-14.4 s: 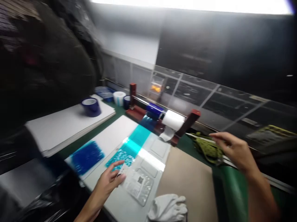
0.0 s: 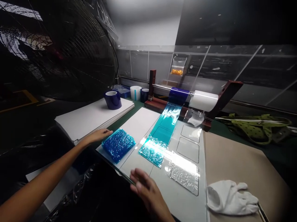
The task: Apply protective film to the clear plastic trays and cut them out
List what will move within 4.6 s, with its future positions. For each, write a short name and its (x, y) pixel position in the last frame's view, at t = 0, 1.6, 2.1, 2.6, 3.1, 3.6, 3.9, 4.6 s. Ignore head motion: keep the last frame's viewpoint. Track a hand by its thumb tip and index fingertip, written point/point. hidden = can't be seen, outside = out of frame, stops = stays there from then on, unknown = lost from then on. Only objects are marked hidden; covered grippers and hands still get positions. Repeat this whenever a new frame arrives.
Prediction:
stack of blue film-covered trays: (118, 145) hidden (168, 171) (167, 176) (172, 182) (175, 184) (177, 186) (175, 187)

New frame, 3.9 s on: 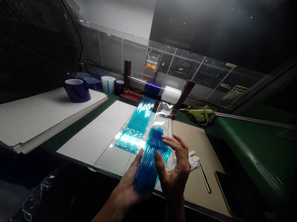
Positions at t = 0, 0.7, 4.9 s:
stack of blue film-covered trays: (151, 160) (150, 162) (88, 134)
white fabric glove: (193, 160) (193, 160) (150, 173)
left hand: (145, 151)/(153, 158) (146, 153)/(159, 161) (165, 161)/(171, 159)
right hand: (157, 153)/(162, 142) (153, 151)/(159, 143) (179, 152)/(178, 147)

